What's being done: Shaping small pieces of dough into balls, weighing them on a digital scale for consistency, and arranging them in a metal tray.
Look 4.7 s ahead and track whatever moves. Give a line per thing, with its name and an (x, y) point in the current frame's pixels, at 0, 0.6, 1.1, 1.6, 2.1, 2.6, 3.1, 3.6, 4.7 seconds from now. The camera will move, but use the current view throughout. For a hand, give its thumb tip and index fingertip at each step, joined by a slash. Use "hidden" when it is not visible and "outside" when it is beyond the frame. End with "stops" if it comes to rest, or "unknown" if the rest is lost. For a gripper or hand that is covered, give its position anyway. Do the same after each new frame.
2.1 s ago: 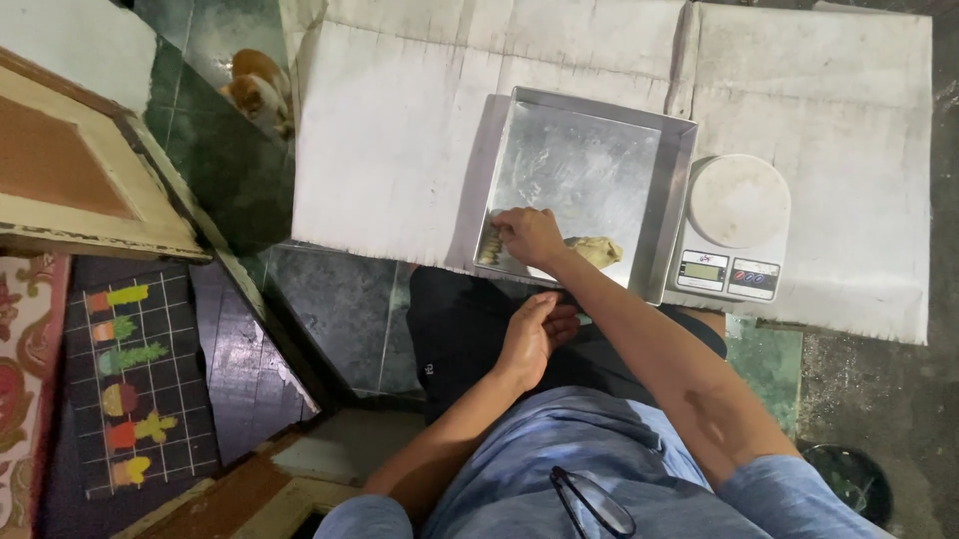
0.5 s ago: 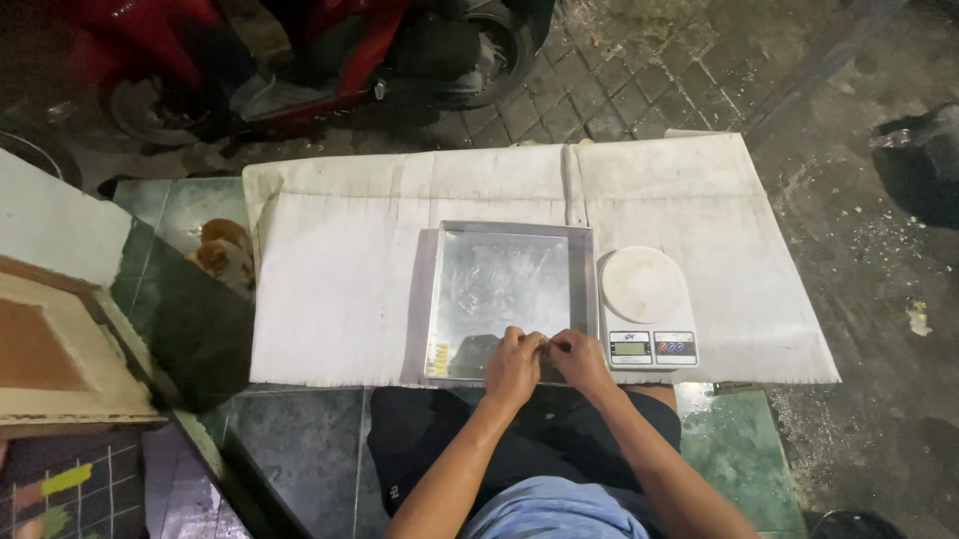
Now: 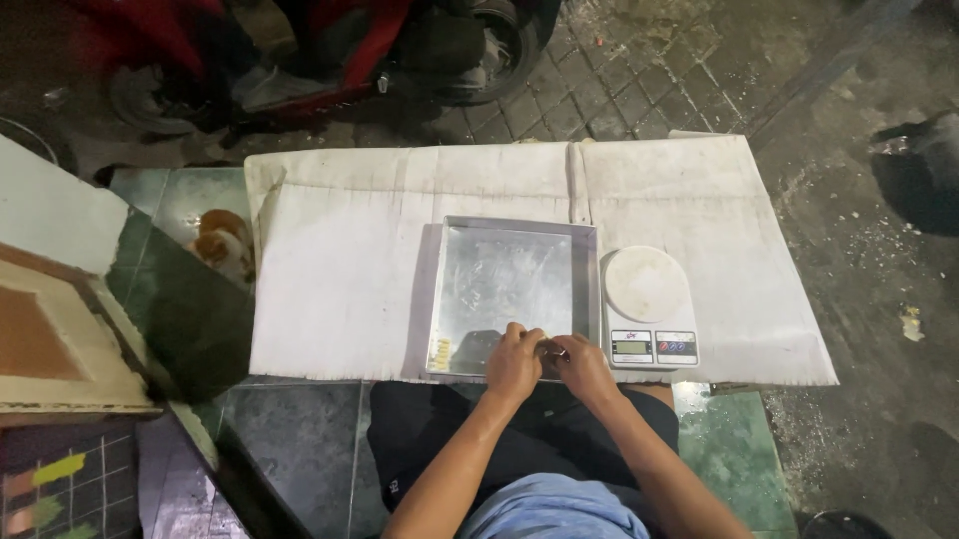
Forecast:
left hand: (536, 354)/(540, 341) (539, 353)/(540, 339) (553, 345)/(557, 351) (551, 366)/(553, 369) (544, 361)/(546, 363) (535, 350)/(536, 353) (531, 343)/(529, 342) (539, 348)/(545, 350) (546, 353)/(552, 356)
right hand: (558, 357)/(550, 344) (562, 352)/(561, 353) (560, 358)/(565, 349) (554, 371)/(546, 359) (559, 365)/(559, 363) (578, 355)/(569, 349) (583, 353)/(579, 353) (573, 356)/(576, 347) (562, 356)/(561, 345)

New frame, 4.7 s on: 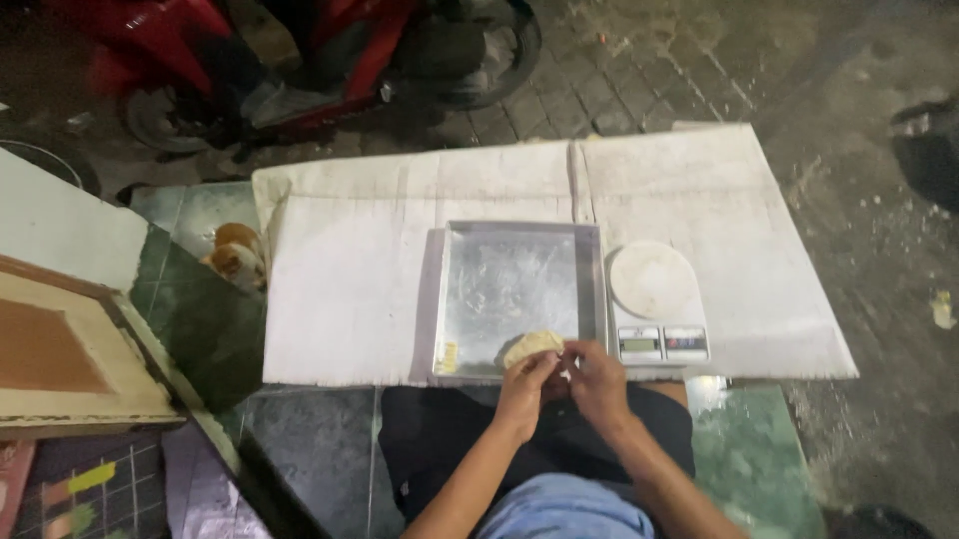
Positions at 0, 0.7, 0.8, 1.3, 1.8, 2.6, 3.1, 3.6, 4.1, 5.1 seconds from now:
left hand: (555, 353)/(561, 355) (541, 357)/(546, 356) (541, 357)/(547, 356) (541, 355)/(548, 355) (538, 358)/(544, 340) (537, 366)/(538, 313) (545, 378)/(537, 319) (541, 391)/(542, 316) (540, 384)/(537, 318) (512, 356)/(547, 318)
right hand: (571, 355)/(569, 344) (693, 290)/(693, 278) (692, 292)/(691, 282) (645, 302)/(644, 298) (557, 354)/(558, 332) (564, 367)/(581, 292) (600, 365)/(592, 294) (597, 375)/(589, 306) (584, 333)/(574, 298) (536, 335)/(547, 292)

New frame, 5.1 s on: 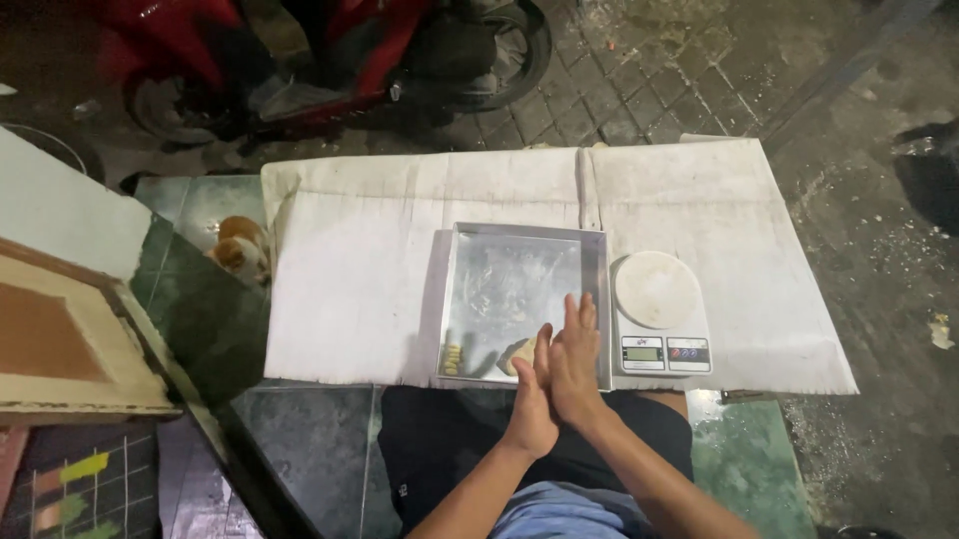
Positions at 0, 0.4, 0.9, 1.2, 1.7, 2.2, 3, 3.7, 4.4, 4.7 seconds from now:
small dough piece: hidden hidden hidden (558, 376) (566, 380) (575, 384) (574, 391) (565, 381) (454, 338) (454, 341)
left hand: (513, 361)/(548, 324) (512, 335)/(558, 340) (530, 341)/(563, 352) (543, 351)/(562, 356) (569, 377)/(574, 378) (571, 383)/(576, 382) (572, 391)/(577, 389) (560, 380)/(563, 387) (573, 445)/(568, 450) (562, 444)/(559, 449)
right hand: (537, 342)/(549, 299) (545, 368)/(537, 339) (544, 403)/(542, 395) (566, 382)/(559, 371) (565, 388)/(565, 362) (566, 389)/(560, 372) (561, 396)/(560, 379) (567, 384)/(563, 375) (460, 340)/(457, 334) (463, 343)/(458, 341)

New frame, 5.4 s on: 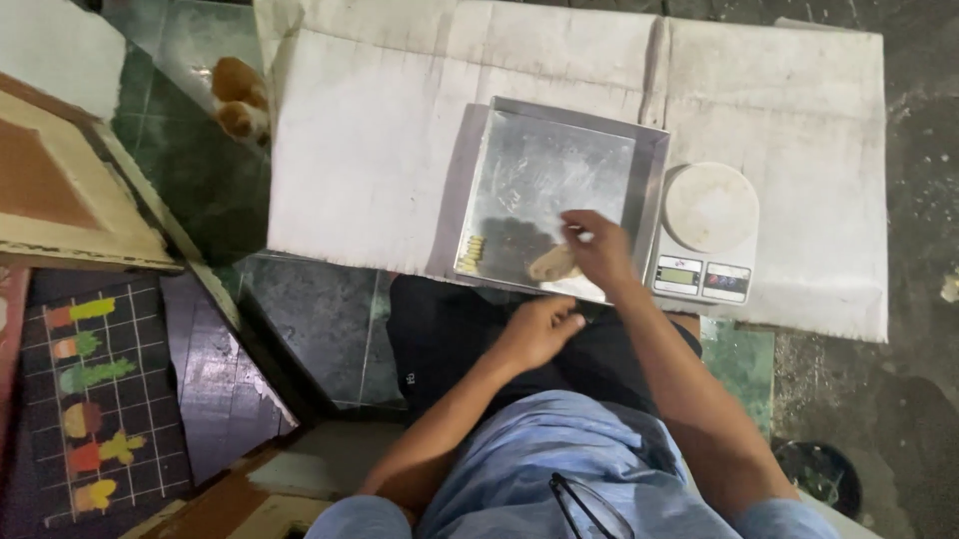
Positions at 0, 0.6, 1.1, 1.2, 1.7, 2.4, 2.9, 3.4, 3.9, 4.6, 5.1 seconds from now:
large lump of yellow dough: (553, 264) (588, 258) (590, 257) (592, 256) (591, 255) (599, 255) (601, 254) (604, 258) (611, 255) (607, 259) (616, 275)
small dough piece: hidden hidden hidden hidden (597, 261) (633, 256) (667, 242) (694, 228) (721, 214) (637, 248) (575, 273)
left hand: (581, 319)/(576, 311) (572, 274)/(585, 248) (570, 274)/(580, 249) (571, 272)/(580, 248) (571, 271)/(580, 248) (574, 270)/(579, 248) (587, 272)/(581, 246) (581, 277)/(573, 249) (580, 278)/(572, 252) (582, 279)/(574, 260) (578, 269)/(579, 267)
right hand: (562, 230)/(559, 217) (602, 272)/(595, 262) (597, 265)/(595, 259) (596, 263)/(595, 258) (595, 267)/(596, 264) (630, 254)/(628, 254) (671, 244)/(672, 236) (722, 222)/(723, 210) (754, 222)/(757, 215) (700, 226)/(704, 222) (588, 272)/(585, 270)

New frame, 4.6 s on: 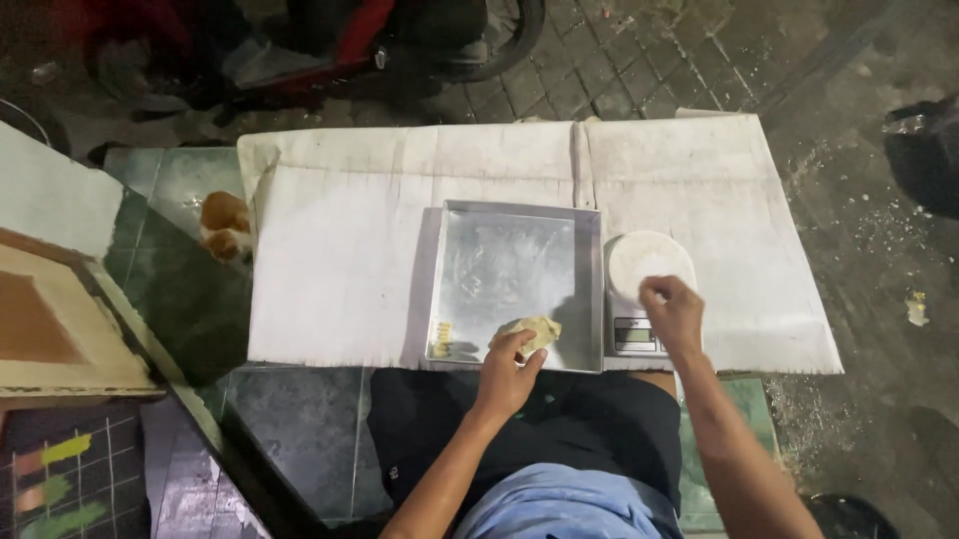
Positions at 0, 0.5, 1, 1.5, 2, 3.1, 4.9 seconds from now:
small dough piece: (589, 317) (537, 347) (542, 358) hidden hidden hidden hidden
left hand: (543, 352)/(533, 335) (535, 343)/(538, 340) (543, 359)/(541, 347) (546, 356)/(548, 339) (554, 370)/(571, 350) (530, 365)/(530, 317) (532, 369)/(527, 316)
right hand: (642, 290)/(645, 285) (546, 344)/(544, 343) (543, 364)/(547, 363) (574, 311)/(558, 300) (560, 317)/(540, 317) (563, 340)/(557, 293) (567, 337)/(560, 299)

